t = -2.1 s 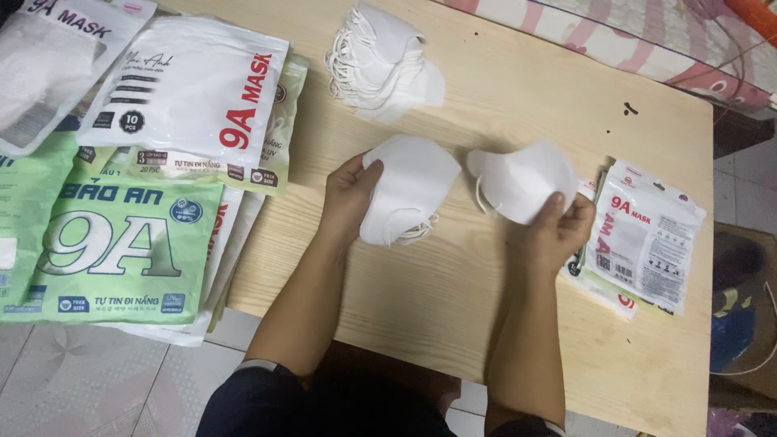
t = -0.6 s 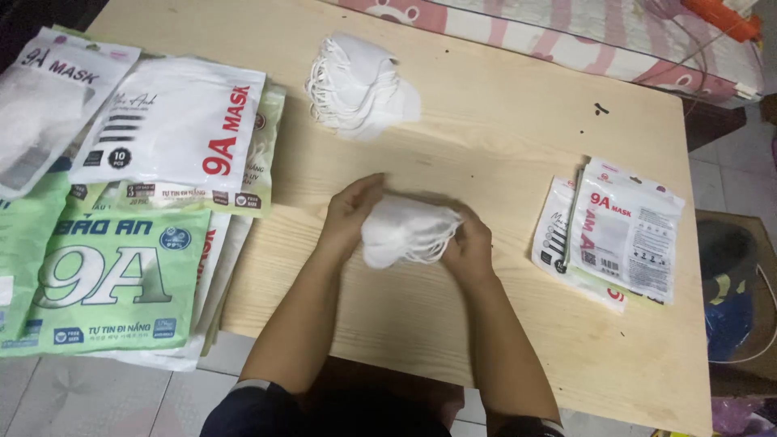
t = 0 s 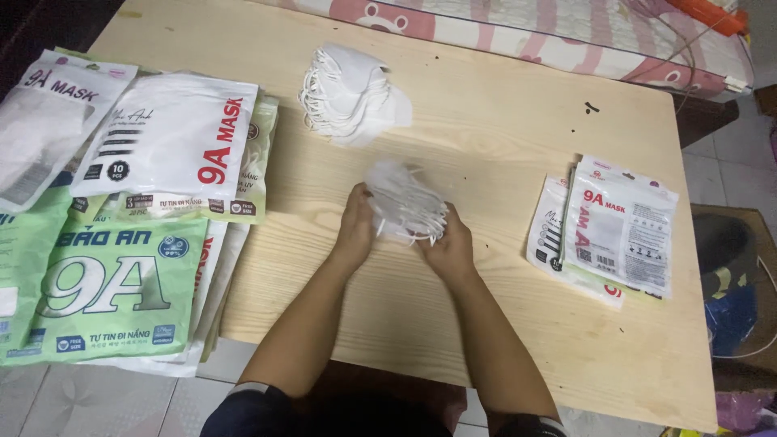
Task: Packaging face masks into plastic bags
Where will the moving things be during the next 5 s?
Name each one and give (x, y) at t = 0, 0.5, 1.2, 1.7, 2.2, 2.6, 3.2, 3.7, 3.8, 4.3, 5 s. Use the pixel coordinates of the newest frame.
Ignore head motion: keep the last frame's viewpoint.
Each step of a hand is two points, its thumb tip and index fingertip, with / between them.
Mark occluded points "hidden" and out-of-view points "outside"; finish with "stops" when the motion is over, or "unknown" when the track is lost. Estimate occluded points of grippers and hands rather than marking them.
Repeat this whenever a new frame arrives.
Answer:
stack of white face masks: (406, 203) (415, 205) (417, 219) (419, 237) (388, 207) (386, 226) (384, 233) stops
left hand: (360, 192)/(380, 187) (376, 198)/(392, 183) (400, 216)/(401, 198) (415, 236)/(417, 207) (367, 177)/(356, 168) (368, 186)/(372, 186) (373, 180)/(394, 193) stops
right hand: (412, 232)/(425, 206) (409, 230)/(428, 209) (433, 204)/(454, 189) (435, 229)/(436, 211) (398, 238)/(413, 225) (388, 250)/(401, 234) (410, 237)/(409, 225) (404, 244)/(400, 229) (403, 246)/(400, 232) (407, 234)/(398, 225) (410, 239)/(403, 225)

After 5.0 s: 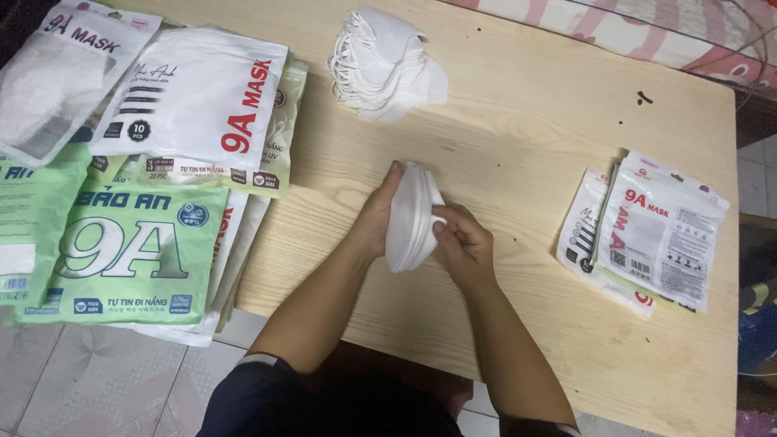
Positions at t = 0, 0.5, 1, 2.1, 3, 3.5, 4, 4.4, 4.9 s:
right hand: (440, 225)/(434, 210) (433, 228)/(434, 205) (429, 231)/(429, 207) (442, 221)/(432, 205) (423, 236)/(432, 208) (421, 240)/(431, 205) (423, 239)/(434, 197) (431, 232)/(429, 205) (429, 232)/(428, 205)

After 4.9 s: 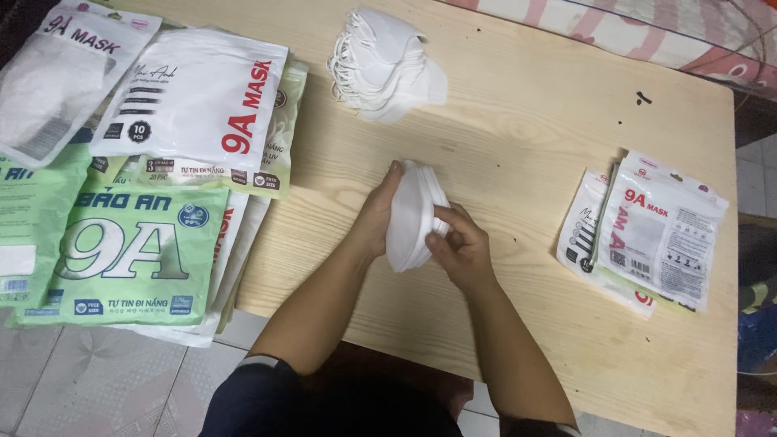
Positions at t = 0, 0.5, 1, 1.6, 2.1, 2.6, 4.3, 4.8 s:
stack of white face masks: (414, 215) (413, 215) (413, 215) (415, 214) (418, 215) (515, 156) (461, 185) (460, 188)
single white face mask: hidden hidden hidden hidden hidden (440, 204) (494, 157) (494, 157)
left hand: (401, 162)/(425, 173) (402, 158)/(425, 173) (400, 160)/(426, 173) (401, 158)/(425, 169) (400, 163)/(411, 172) (415, 170)/(383, 149) (601, 278)/(615, 266) (606, 272)/(613, 268)
right hand: (428, 233)/(427, 205) (431, 231)/(428, 205) (427, 236)/(428, 205) (434, 223)/(441, 185) (431, 228)/(442, 189) (530, 204)/(527, 177) (491, 196)/(498, 179) (490, 198)/(498, 178)

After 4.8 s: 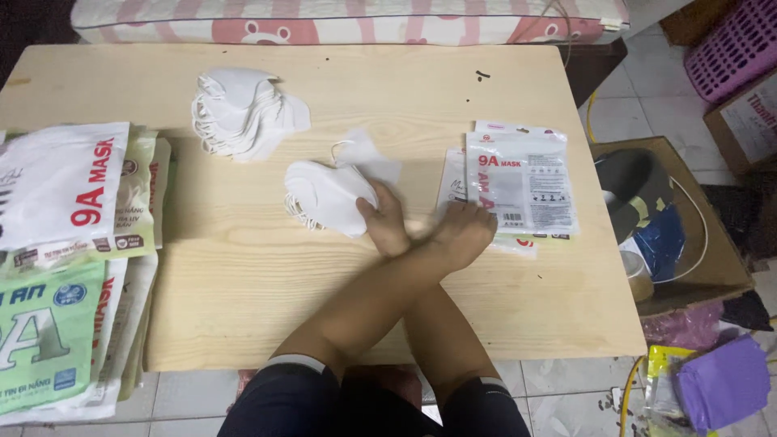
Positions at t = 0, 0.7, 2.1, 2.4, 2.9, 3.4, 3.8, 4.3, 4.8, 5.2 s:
stack of white face masks: (330, 197) (328, 202) (366, 177) (367, 178) (358, 181) (348, 324) (310, 347) (294, 357) (347, 272) (298, 275)
clear 9A mask bag with red lettering: (520, 181) (520, 192) (260, 270) (264, 257) (246, 261) (245, 253) (240, 262) (234, 267) (240, 266) (251, 275)
left hand: (480, 230)/(484, 224) (484, 227)/(490, 221) (297, 282)/(274, 254) (329, 283)/(313, 241) (300, 278)/(291, 244) (282, 277)/(288, 257) (267, 286)/(278, 265) (235, 271)/(243, 249) (264, 269)/(269, 245) (296, 277)/(292, 249)
right hand: (358, 197)/(363, 178) (357, 200)/(360, 182) (389, 194)/(399, 178) (389, 195)/(398, 180) (380, 197)/(389, 181) (364, 287)/(341, 262) (320, 310)/(278, 284) (309, 319)/(269, 297) (369, 265)/(371, 237) (316, 285)/(323, 262)

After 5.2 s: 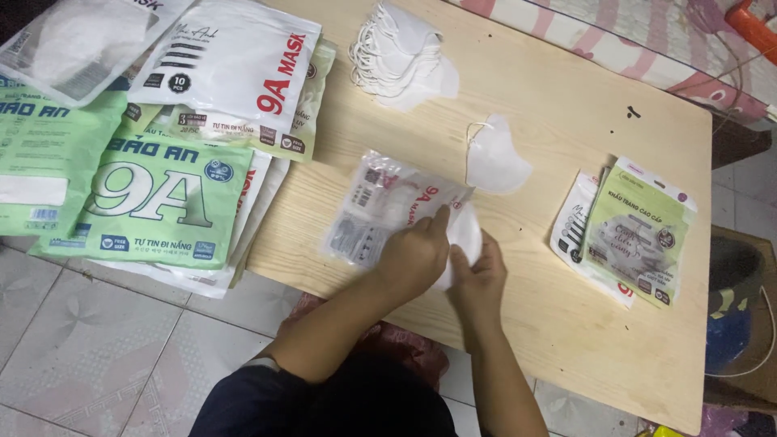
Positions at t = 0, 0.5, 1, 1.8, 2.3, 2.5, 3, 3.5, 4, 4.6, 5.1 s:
stack of white face masks: (437, 233) (408, 218) hidden hidden hidden hidden hidden hidden hidden hidden hidden
clear 9A mask bag with red lettering: (396, 216) (395, 216) (399, 304) (428, 272) (367, 235) (292, 221) (107, 40) (117, 44) stops
bunch of white face masks: (396, 51) (396, 51) (396, 51) (396, 51) (396, 51) (396, 51) (396, 51) (396, 51) (396, 51) (412, 37) (460, 155)
left hand: (438, 234)/(444, 207) (462, 260)/(473, 240) (440, 264)/(427, 244) (388, 226)/(387, 215) (328, 281)/(334, 268) (243, 248)/(234, 235) (66, 80)/(75, 21) (306, 77)/(322, 34) (437, 73)/(415, 17) (402, 60)/(408, 19) (429, 199)/(445, 159)
right hand: (454, 249)/(465, 230) (437, 262)/(439, 260) (440, 292)/(427, 279) (488, 260)/(484, 247) (439, 219)/(433, 180) (441, 235)/(421, 214) (431, 251)/(422, 227) (450, 199)/(448, 192) (457, 197)/(454, 190) (460, 191)/(456, 186) (523, 185)/(522, 179)

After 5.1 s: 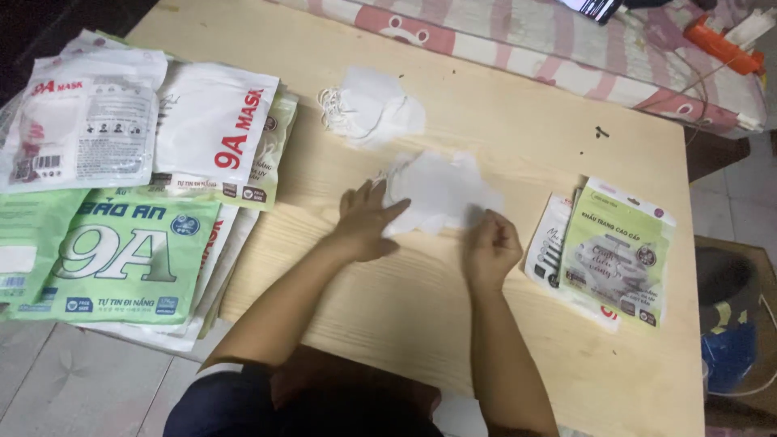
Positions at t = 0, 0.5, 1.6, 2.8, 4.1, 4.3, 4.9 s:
bunch of white face masks: (427, 192) (423, 196) (421, 204) (424, 196) (493, 193) (483, 219) (415, 231)
single white face mask: hidden hidden (409, 221) (382, 251) (392, 229) (393, 228) hidden
left hand: (395, 239)/(409, 199) (374, 170)/(378, 164) (380, 180)/(389, 171) (386, 211)/(397, 220) (380, 190)/(393, 197) stops
right hand: (487, 218)/(485, 213) (440, 201)/(477, 178) (434, 214)/(443, 194) (426, 206)/(450, 187) (515, 197)/(526, 195) (497, 208)/(507, 205) (446, 218)/(452, 217)

